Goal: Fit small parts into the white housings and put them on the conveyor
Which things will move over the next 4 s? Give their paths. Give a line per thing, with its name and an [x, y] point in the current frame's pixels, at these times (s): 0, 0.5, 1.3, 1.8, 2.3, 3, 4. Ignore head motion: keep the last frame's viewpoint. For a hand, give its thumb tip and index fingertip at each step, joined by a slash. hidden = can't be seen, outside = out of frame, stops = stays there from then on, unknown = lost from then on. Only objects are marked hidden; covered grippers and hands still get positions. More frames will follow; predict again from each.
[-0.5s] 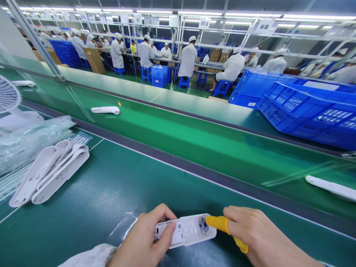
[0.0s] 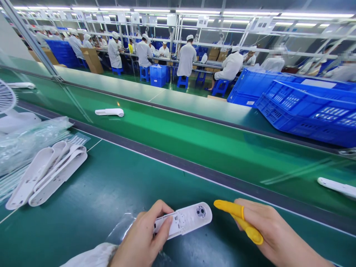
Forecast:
white plastic housing: [184, 220] [185, 224] [352, 183] stops
white plastic housing: [110, 112] [110, 112] [110, 112] [110, 112] [110, 112] [110, 112] [170, 130]
clear plastic sheet of small parts: [125, 230] [125, 230] [160, 243] [160, 239] [160, 245] [167, 245] [155, 235]
left hand: [172, 215]/[173, 222] [169, 212]/[171, 211] [182, 265]/[178, 252] [175, 231]/[177, 230] [172, 235]/[177, 240] [168, 245]/[179, 236] [159, 132]/[157, 129]
right hand: [242, 215]/[244, 237] [210, 224]/[198, 201] [208, 172]/[207, 159] [185, 225]/[187, 223] [189, 239]/[186, 244] [199, 217]/[198, 224] [193, 206]/[194, 206]

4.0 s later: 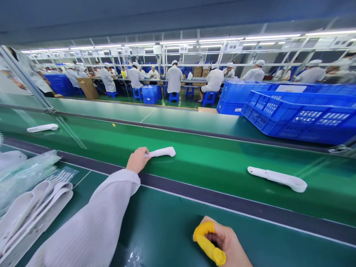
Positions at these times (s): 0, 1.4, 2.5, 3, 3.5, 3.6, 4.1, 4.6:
white plastic housing: [160, 153] outside hidden hidden [170, 259] [178, 221] [194, 165] [204, 170]
clear plastic sheet of small parts: [136, 258] [136, 258] [136, 258] [136, 258] [136, 258] [136, 258] outside outside
left hand: [151, 154]/[150, 151] outside unknown
right hand: [190, 244]/[192, 244] outside outside [225, 248]/[220, 255] [199, 248]/[187, 221] [201, 219]/[193, 196] [204, 170]/[202, 156] outside

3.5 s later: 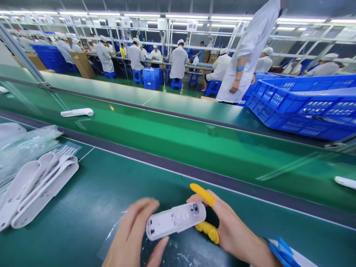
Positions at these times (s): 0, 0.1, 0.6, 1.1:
white plastic housing: [176, 220] [183, 192] [198, 148] [208, 152]
right hand: [199, 216]/[190, 194] [202, 194]/[196, 174] [206, 153]/[205, 140] [194, 238]/[191, 245]

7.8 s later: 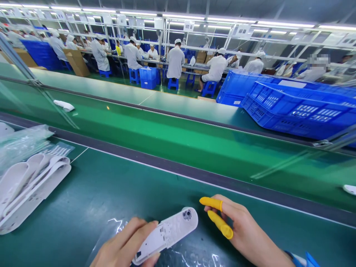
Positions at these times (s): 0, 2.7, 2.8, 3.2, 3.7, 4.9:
white plastic housing: hidden [185, 148] [188, 145] [285, 156] stops
clear plastic sheet of small parts: [164, 254] [164, 254] [164, 254] [164, 254] [164, 254] [205, 226]
right hand: [212, 214]/[200, 210] [198, 158]/[196, 150] [200, 153]/[197, 147] [204, 156]/[205, 140] [209, 188]/[207, 171] [196, 236]/[191, 240]

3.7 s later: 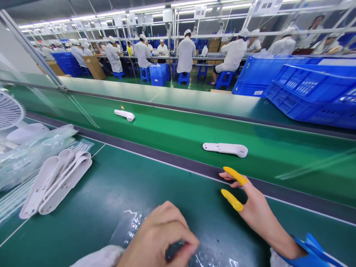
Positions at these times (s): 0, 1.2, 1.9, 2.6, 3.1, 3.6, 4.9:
white plastic housing: [125, 114] [125, 114] [125, 114] [125, 114] [169, 123] [186, 147] [202, 216]
clear plastic sheet of small parts: [172, 248] [221, 227] [226, 229] [218, 241] stops
left hand: [186, 242]/[192, 254] [193, 237]/[201, 241] [191, 238]/[204, 246] [177, 192]/[185, 187] [166, 126]/[166, 120] [176, 157]/[182, 143] [192, 238]/[200, 215]
right hand: [226, 186]/[223, 169] [211, 237]/[206, 240] [215, 243]/[210, 249] [238, 219]/[235, 230] unknown

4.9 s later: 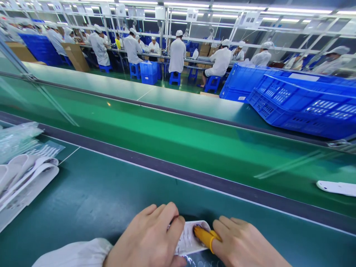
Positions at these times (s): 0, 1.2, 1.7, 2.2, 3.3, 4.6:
white plastic housing: [184, 239] [181, 231] [171, 211] [163, 194] [233, 160] [233, 160]
clear plastic sheet of small parts: [197, 262] [197, 262] [197, 262] [197, 262] hidden outside
left hand: [174, 258]/[183, 229] [167, 238]/[178, 226] unknown
right hand: [201, 261]/[217, 251] [227, 223]/[213, 214] unknown

